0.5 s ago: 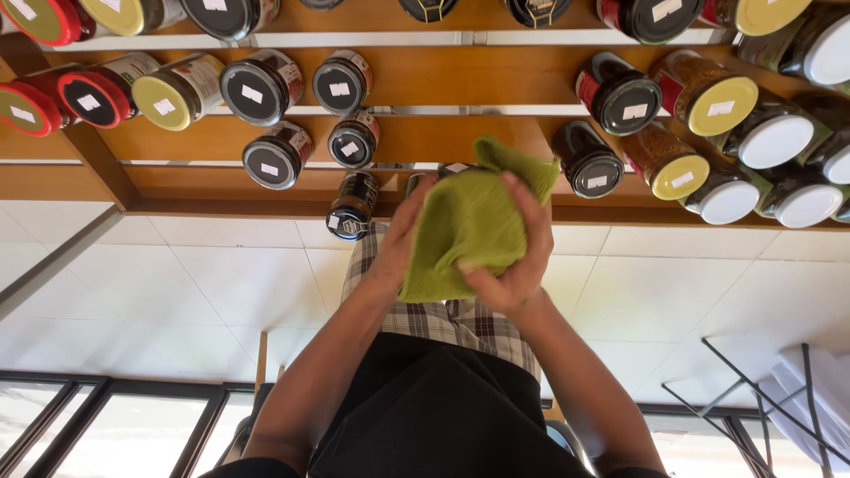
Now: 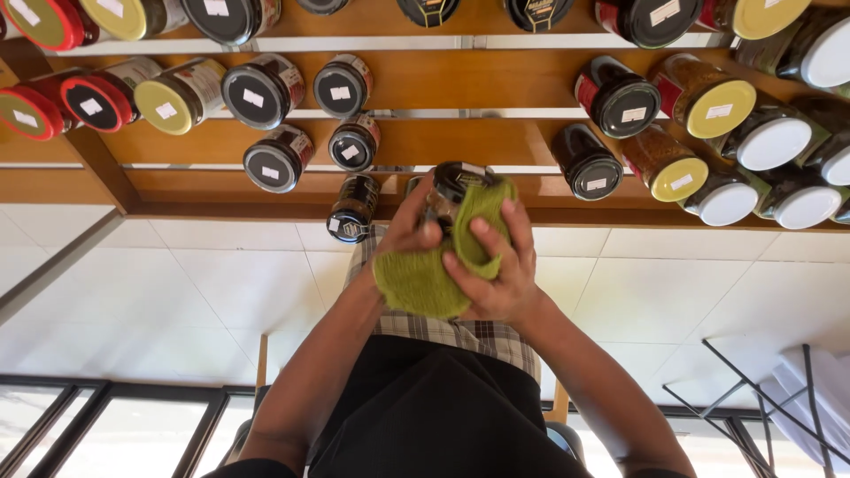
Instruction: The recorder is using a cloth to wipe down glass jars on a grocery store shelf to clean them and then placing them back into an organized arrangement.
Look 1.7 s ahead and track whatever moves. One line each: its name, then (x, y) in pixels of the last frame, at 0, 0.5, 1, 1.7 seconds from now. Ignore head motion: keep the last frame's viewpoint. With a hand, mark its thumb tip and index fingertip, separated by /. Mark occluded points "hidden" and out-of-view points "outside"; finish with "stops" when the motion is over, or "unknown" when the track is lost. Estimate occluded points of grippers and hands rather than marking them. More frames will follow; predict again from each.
green cloth: (445, 259) (478, 242) (485, 230) (480, 228)
glass jar with black and gold lid: (456, 197) (443, 129) (443, 93) (440, 91)
left hand: (433, 230)/(468, 175) (464, 170)/(442, 97) (460, 134)/(445, 67) (443, 125)/(448, 54)
right hand: (426, 293)/(454, 247) (464, 265)/(498, 219) (475, 256)/(509, 208) (469, 253)/(505, 204)

